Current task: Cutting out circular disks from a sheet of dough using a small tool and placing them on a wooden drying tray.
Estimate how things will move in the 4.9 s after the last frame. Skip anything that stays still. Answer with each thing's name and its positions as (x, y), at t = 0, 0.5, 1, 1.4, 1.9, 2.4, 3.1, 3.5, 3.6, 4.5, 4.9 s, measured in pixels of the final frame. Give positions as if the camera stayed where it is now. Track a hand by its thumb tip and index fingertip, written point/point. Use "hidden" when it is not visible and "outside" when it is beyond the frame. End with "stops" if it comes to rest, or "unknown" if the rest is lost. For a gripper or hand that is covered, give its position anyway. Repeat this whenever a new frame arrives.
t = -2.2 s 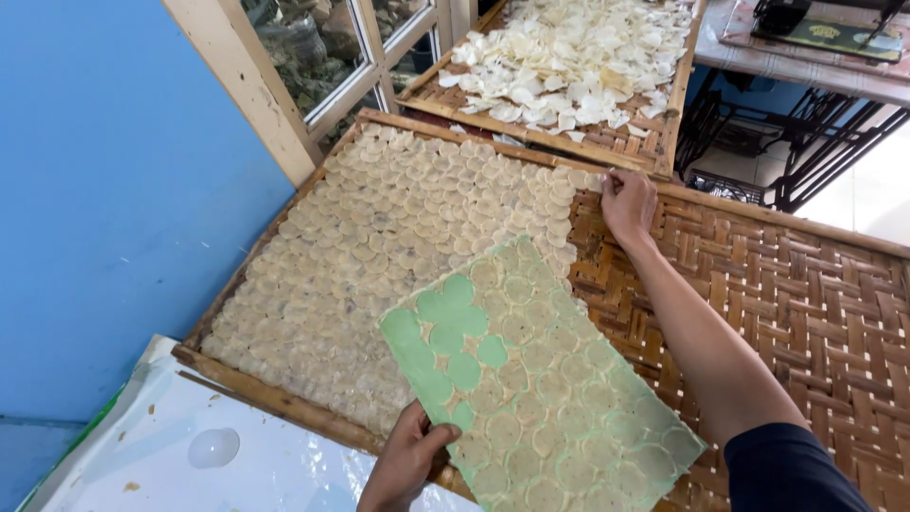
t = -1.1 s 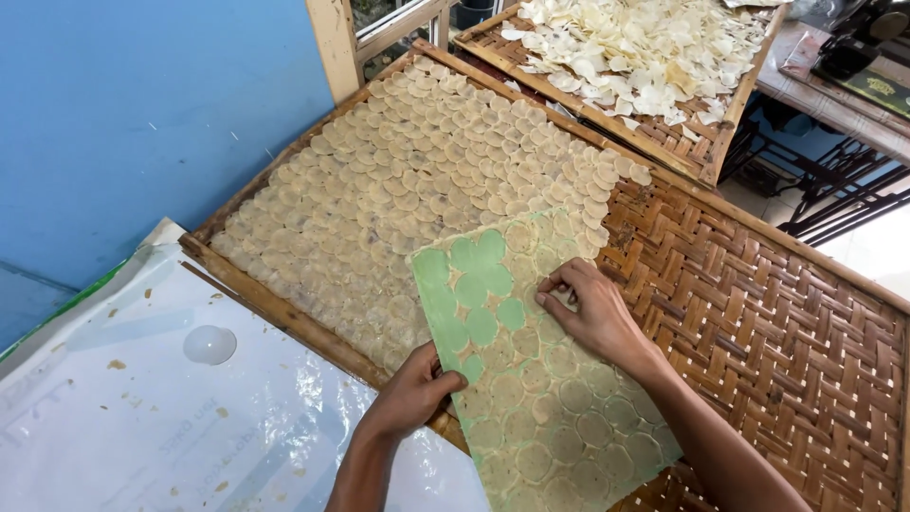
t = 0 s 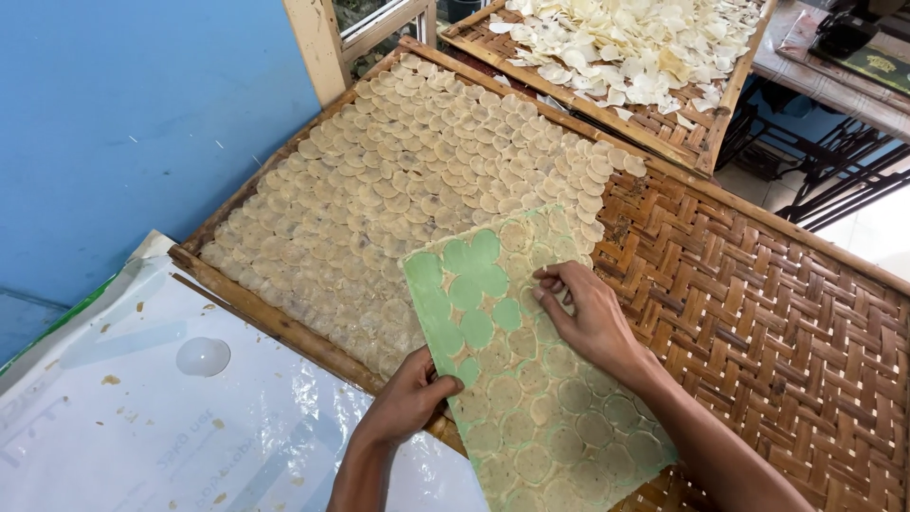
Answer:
small thin pick tool: (545, 282) (547, 273) (522, 302) (547, 270) (535, 302) hidden hidden hidden hidden (543, 299) (528, 328)
round dough disk: (547, 271) (547, 271) (547, 271) (547, 271) (535, 294) (591, 234) (622, 175) stops
right hand: (540, 292)/(538, 278) (550, 287)/(542, 267) (533, 298)/(530, 287) (548, 285)/(539, 272) (543, 306)/(544, 301) (601, 228)/(604, 228) (633, 173)/(634, 175) (630, 169)/(633, 164) (619, 182)/(628, 173) (547, 310)/(542, 296) (531, 342)/(531, 337)

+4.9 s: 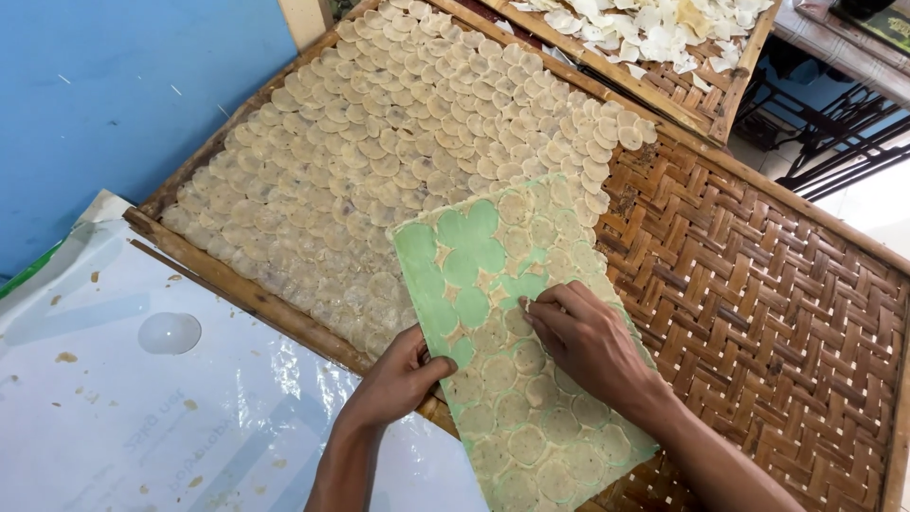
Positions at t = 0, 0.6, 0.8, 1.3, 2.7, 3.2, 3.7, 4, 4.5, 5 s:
small thin pick tool: (526, 304) hidden hidden hidden (529, 239) (550, 223) hidden hidden hidden hidden
round dough disk: (520, 321) (546, 282) (588, 231) (619, 148) (635, 146) (635, 146) (635, 146) (635, 146) hidden hidden
round dough disk: hidden (514, 243) (514, 243) (514, 243) (522, 239) (539, 242) (548, 248) (572, 216) (616, 162) (624, 161)
right hand: (530, 319)/(529, 313) (566, 279)/(565, 274) (599, 229)/(601, 223) (621, 143)/(626, 143) (532, 249)/(536, 229) (552, 243)/(547, 218) (556, 245)/(561, 235) (585, 214)/(581, 203) (622, 161)/(626, 154) (576, 203)/(575, 194)

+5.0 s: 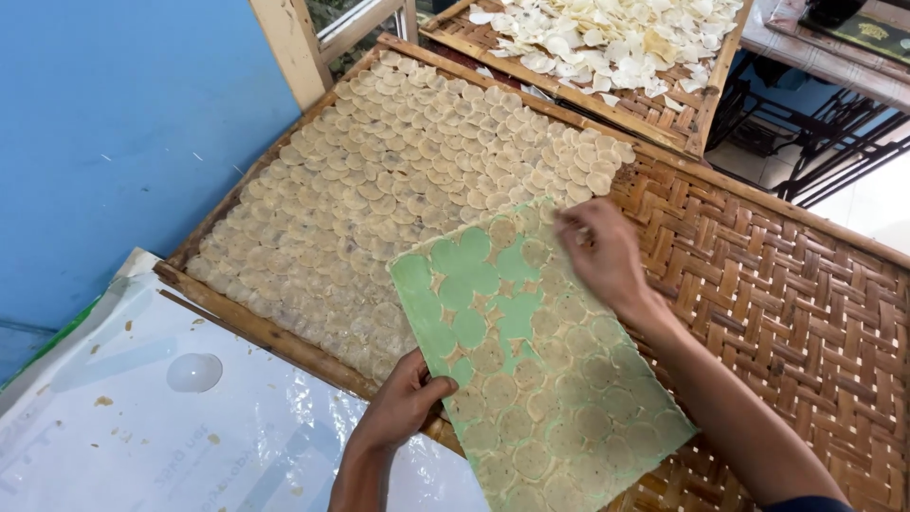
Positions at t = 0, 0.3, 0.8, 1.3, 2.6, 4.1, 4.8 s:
round dough disk: (502, 232) (502, 232) (501, 233) (502, 233) (593, 196) stops
round dough disk: (536, 252) (536, 252) (536, 252) (536, 252) (536, 252) (542, 250) (598, 224)
right hand: (560, 225)/(558, 216) (513, 238)/(508, 222) (506, 234)/(513, 228) (503, 236)/(512, 233) (597, 193)/(601, 185) (545, 253)/(547, 243) (605, 215)/(603, 214)

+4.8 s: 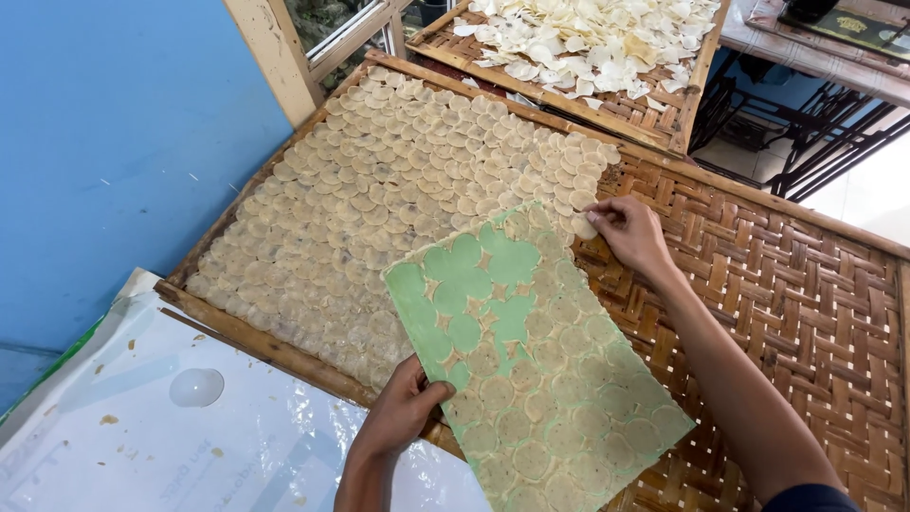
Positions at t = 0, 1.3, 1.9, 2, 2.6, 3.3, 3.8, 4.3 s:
left hand: (447, 392)/(454, 379) (445, 391)/(460, 369) (444, 393)/(458, 369) (444, 393)/(457, 371) (441, 391)/(455, 365) (436, 391)/(452, 359) stops
right hand: (590, 218)/(589, 216) (584, 202)/(592, 204) (582, 200)/(590, 203) (583, 201)/(591, 203) (585, 200)/(591, 203) (547, 281)/(545, 272) (551, 290)/(553, 280) (548, 293)/(549, 282)

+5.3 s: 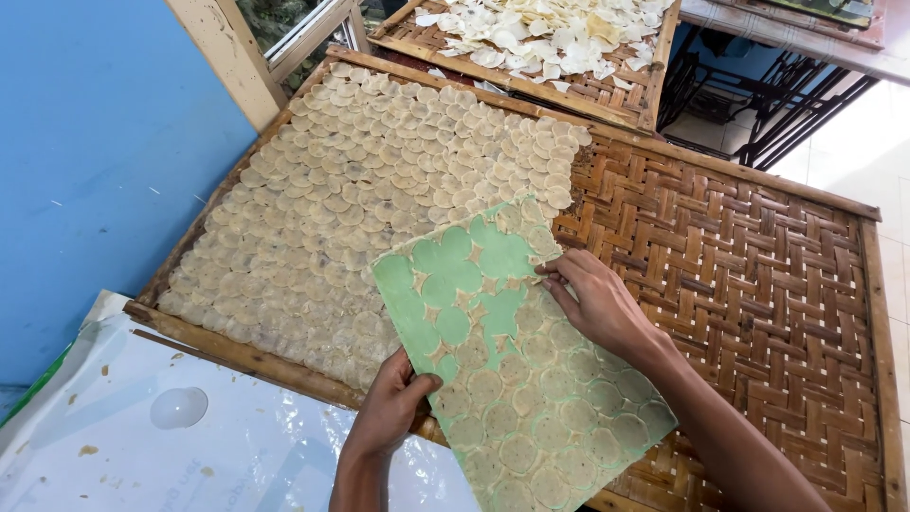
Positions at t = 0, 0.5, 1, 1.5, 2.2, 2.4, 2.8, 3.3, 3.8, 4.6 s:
small thin pick tool: (540, 276) hidden hidden hidden (552, 275) (569, 264) (564, 260) (566, 260) (565, 259) hidden
round dough disk: (539, 274) (537, 270) (578, 190) (588, 142) stops
round dough disk: hidden hidden hidden hidden (558, 273) (558, 273) (558, 273) (560, 267) (565, 270) (577, 153)
right hand: (547, 284)/(543, 271) (547, 268)/(544, 264) (583, 186)/(586, 185) (593, 139)/(599, 137) (557, 284)/(552, 269) (570, 276)/(573, 262) (569, 272)/(571, 261) (568, 271)/(572, 265) (572, 271)/(572, 262) (583, 153)/(584, 148)

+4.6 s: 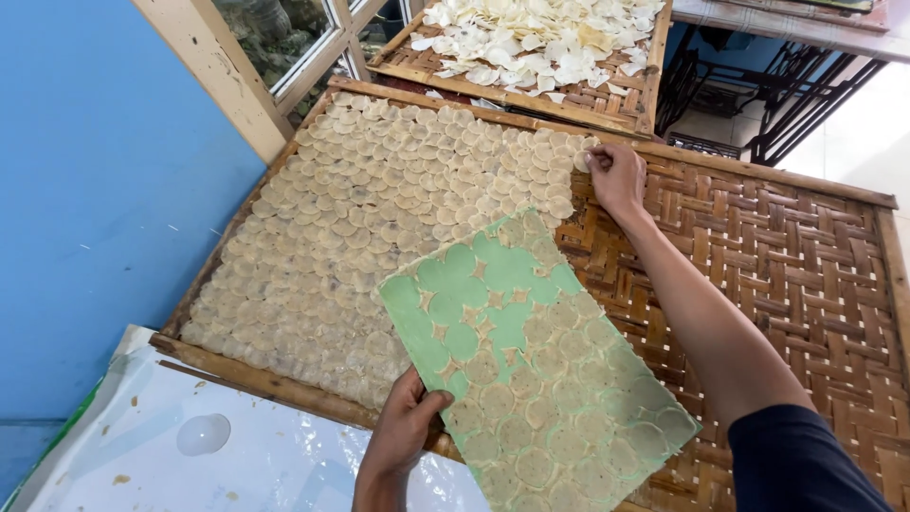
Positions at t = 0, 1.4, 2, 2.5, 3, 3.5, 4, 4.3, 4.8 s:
green sheet with cut dough: (533, 364) (532, 366) (530, 362) (539, 376) (527, 385) (527, 388) (542, 390) (536, 388) (532, 389)
small thin pick tool: hidden hidden hidden hidden hidden (561, 308) (564, 316) (565, 321) (569, 329)
round dough disk: (545, 252) (552, 251) (573, 226) (592, 178) stops
left hand: (445, 402)/(458, 365) (447, 398)/(460, 365) (444, 402)/(452, 363) (447, 406)/(454, 360) (438, 401)/(432, 355) (441, 404)/(432, 360) (427, 383)/(447, 376) (420, 382)/(441, 375) (415, 379)/(430, 357)
right hand: (589, 161)/(590, 155) (559, 248)/(564, 245) (582, 222)/(581, 218) (599, 169)/(600, 168) (584, 277)/(583, 261) (578, 323)/(562, 309) (572, 328)/(571, 316) (571, 325)/(571, 314) (578, 340)/(572, 328)

